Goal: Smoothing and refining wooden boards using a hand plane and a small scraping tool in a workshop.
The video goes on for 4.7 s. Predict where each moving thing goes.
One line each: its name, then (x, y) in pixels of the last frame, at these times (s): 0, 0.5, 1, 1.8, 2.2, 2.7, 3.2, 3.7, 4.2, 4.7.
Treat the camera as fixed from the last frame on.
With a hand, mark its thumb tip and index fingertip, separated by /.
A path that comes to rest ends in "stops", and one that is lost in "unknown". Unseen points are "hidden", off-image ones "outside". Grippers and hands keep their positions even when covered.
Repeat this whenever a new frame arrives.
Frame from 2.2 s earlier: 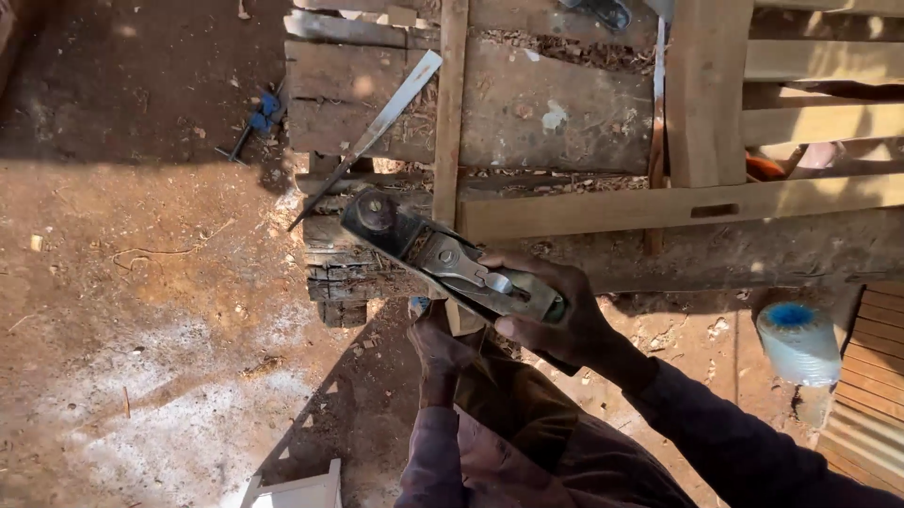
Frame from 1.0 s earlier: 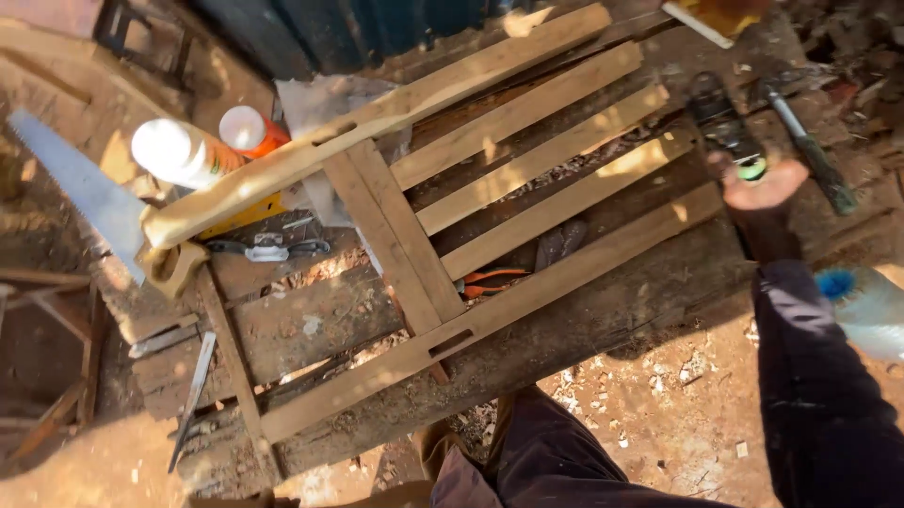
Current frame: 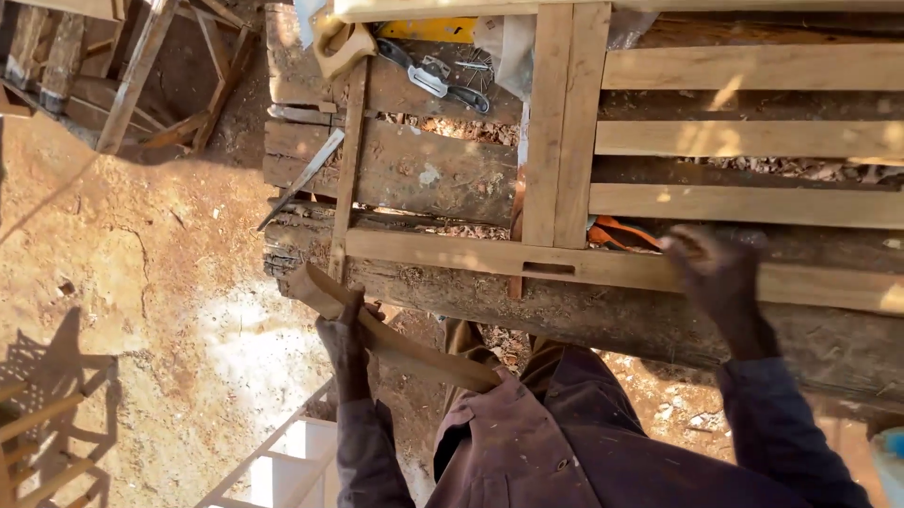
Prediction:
curved wooden piece: (391, 343) (373, 357) (385, 344) (377, 315) (386, 316) (327, 327) stops
black and red spokeshave: (428, 82) (428, 82) (447, 70) (305, 241) (288, 310) (284, 315) (282, 314) (272, 284) (291, 323) (284, 291)
left hand: (365, 290)/(366, 300) (356, 309)/(353, 311) (401, 318)/(395, 313) (399, 323)/(387, 301) (404, 325)/(392, 302) (339, 324)/(278, 315) (315, 321)/(314, 302) (296, 275)/(304, 264) (328, 323)/(321, 308) (317, 287)/(310, 272)
right hand: (665, 243)/(670, 230) (489, 111)/(490, 77) (508, 84)/(509, 69) (399, 254)/(397, 253) (351, 300)/(369, 299) (357, 313)/(345, 297) (356, 315)/(348, 300) (325, 278)/(331, 261) (354, 329)/(342, 313) (333, 295)/(337, 284)

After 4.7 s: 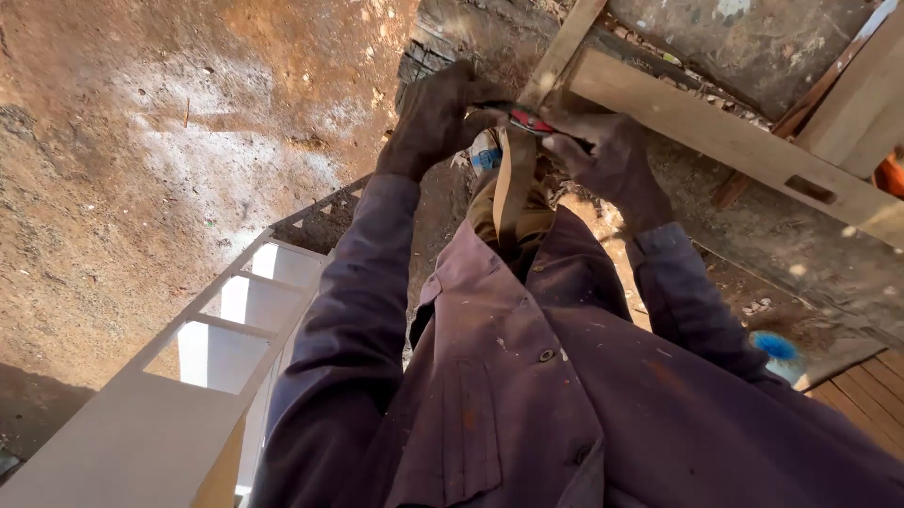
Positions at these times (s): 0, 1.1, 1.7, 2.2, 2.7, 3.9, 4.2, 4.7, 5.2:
black and red spokeshave: (528, 121) (532, 98) (549, 170) (565, 109) (548, 154) (552, 159) (532, 111) (538, 151) (535, 130)
left hand: (510, 115)/(499, 87) (509, 97)/(509, 71) (530, 170)/(529, 145) (537, 105)/(539, 80) (526, 151)/(526, 127) (527, 162)/(523, 134) (504, 115)/(506, 94) (512, 145)/(506, 120) (510, 127)/(505, 106)
right hand: (547, 138)/(546, 120) (554, 115)/(549, 92) (570, 185)/(570, 158) (592, 130)/(585, 104) (566, 168)/(563, 142) (578, 174)/(573, 155) (557, 120)/(553, 103) (568, 164)/(560, 134) (553, 144)/(552, 120)

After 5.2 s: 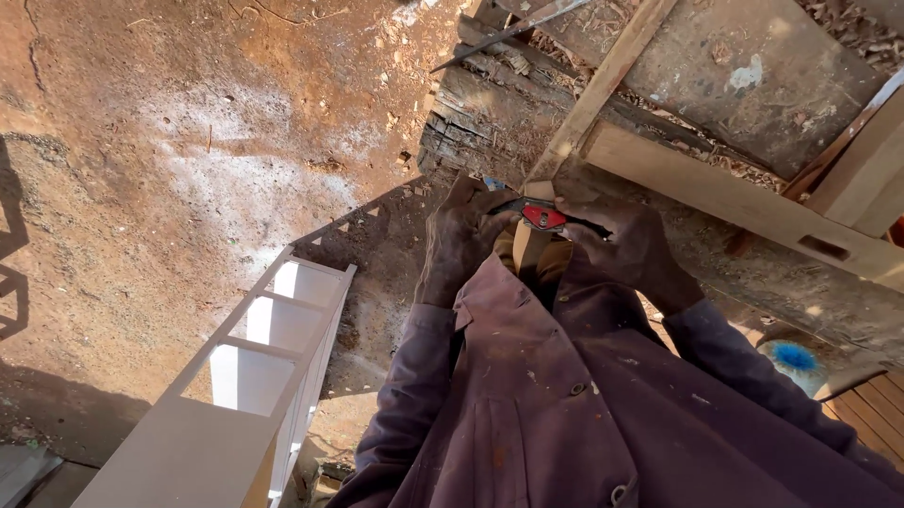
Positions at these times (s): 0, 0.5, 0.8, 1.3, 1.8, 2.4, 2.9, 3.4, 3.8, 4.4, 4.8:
black and red spokeshave: (542, 214) (542, 192) (543, 181) (538, 223) (541, 205) (550, 207) (550, 192) (541, 200) (544, 189) (551, 195) (549, 215)
left hand: (519, 212)/(515, 192) (517, 191)/(519, 176) (516, 181)/(517, 167) (513, 224)/(510, 196) (516, 206)/(510, 183) (531, 210)/(504, 166) (526, 192)/(527, 179) (518, 199)/(521, 182) (518, 187)/(518, 169) (529, 194)/(529, 180) (524, 214)/(526, 199)
right hand: (559, 227)/(558, 203) (563, 197)/(562, 180) (558, 194)/(564, 183) (557, 243)/(553, 207) (560, 215)/(560, 186) (570, 221)/(572, 196) (568, 202)/(567, 182) (563, 205)/(562, 188) (562, 200)/(561, 177) (569, 201)/(568, 181) (569, 219)/(566, 195)

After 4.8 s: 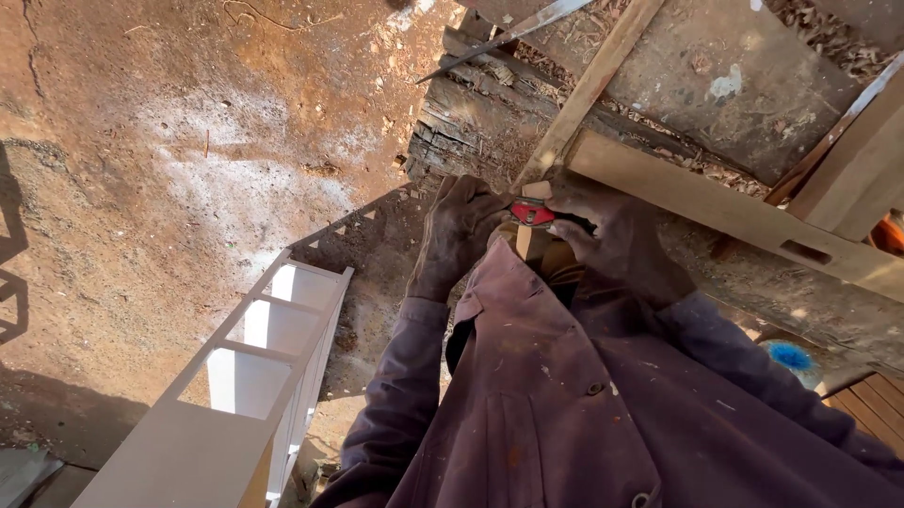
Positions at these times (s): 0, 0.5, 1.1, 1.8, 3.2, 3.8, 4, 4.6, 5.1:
curved wooden piece: (531, 233) (531, 233) (531, 233) (531, 233) (531, 233) (531, 233) (531, 233) (547, 214) (544, 212)
black and red spokeshave: (531, 213) (531, 229) (527, 179) (507, 209) (540, 219) (542, 235) (525, 213) (599, 189) (577, 202)
left hand: (507, 211)/(509, 197) (504, 227)/(505, 209) (498, 190)/(506, 173) (483, 213)/(477, 192) (521, 228)/(512, 205) (523, 239)/(512, 219) (505, 220)/(498, 199) (571, 221)/(528, 201) (562, 245)/(562, 229)
right hand: (549, 217)/(547, 194) (546, 242)/(542, 216) (550, 184)/(546, 165) (526, 211)/(528, 193) (564, 225)/(553, 206) (571, 236)/(553, 222) (546, 210)/(535, 197) (622, 224)/(583, 198) (600, 228)/(598, 243)

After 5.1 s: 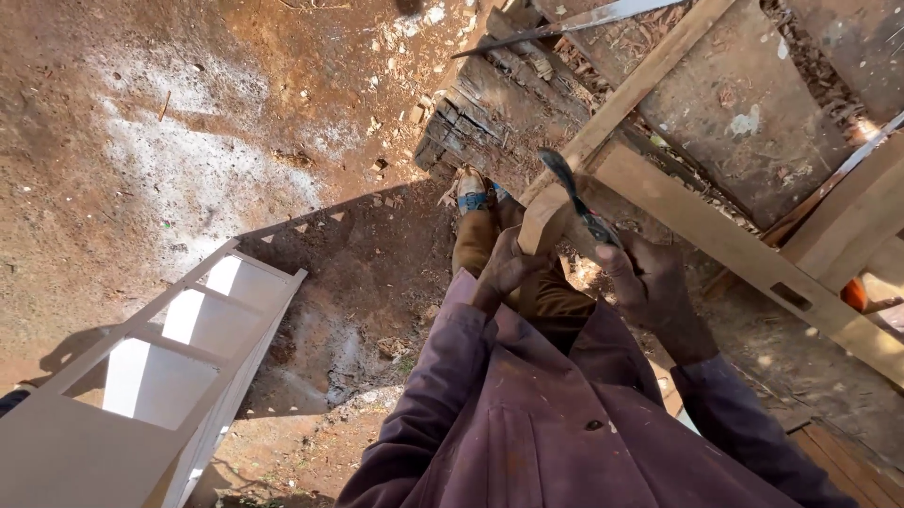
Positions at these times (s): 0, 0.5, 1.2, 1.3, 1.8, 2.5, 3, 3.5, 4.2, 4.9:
curved wooden piece: (540, 230) (530, 243) (528, 244) (523, 247) (524, 242) (528, 247) (531, 234) (527, 239) (530, 250) (531, 245)
black and red spokeshave: (588, 216) (549, 242) (561, 245) (553, 246) (561, 241) (567, 261) (596, 205) (566, 235) (565, 256) (575, 258)
left hand: (553, 267)/(554, 251) (547, 275)/(545, 266) (550, 270)/(542, 251) (544, 272)/(538, 257) (543, 271)/(536, 255) (550, 272)/(549, 255) (544, 266)/(547, 253) (543, 268)/(547, 252) (563, 277)/(559, 245) (553, 271)/(538, 248)
right hand: (612, 244)/(603, 262) (559, 262)/(560, 232) (576, 265)/(581, 238) (569, 265)/(571, 239) (574, 261)/(576, 234) (576, 284)/(582, 257) (608, 233)/(604, 212) (585, 248)/(576, 225) (580, 273)/(577, 247) (594, 280)/(591, 254)

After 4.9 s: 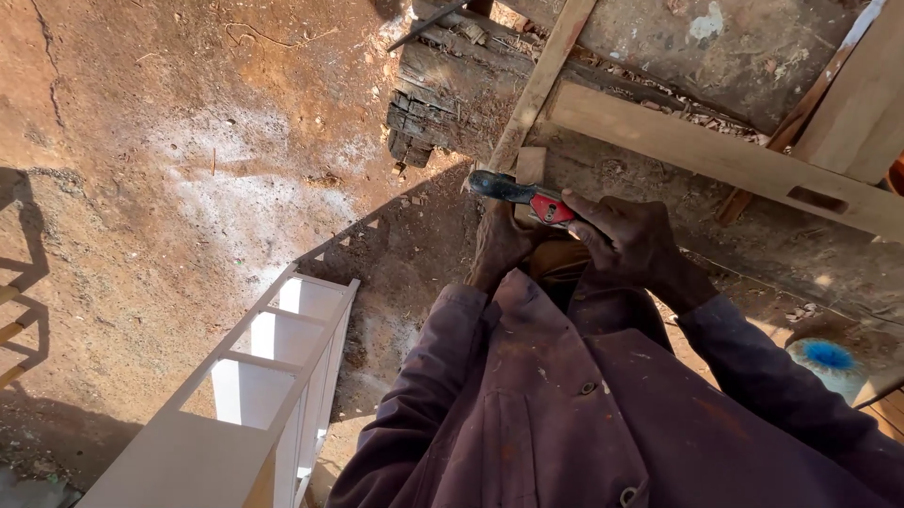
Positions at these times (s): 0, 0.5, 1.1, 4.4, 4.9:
black and red spokeshave: (549, 207) (550, 198) (548, 189) hidden hidden
left hand: (550, 227)/(535, 209) (515, 195)/(519, 178) (511, 192)/(512, 167) (451, 163)/(432, 140) unknown
right hand: (573, 225)/(564, 200) (575, 206)/(563, 181) (566, 199)/(556, 172) unknown

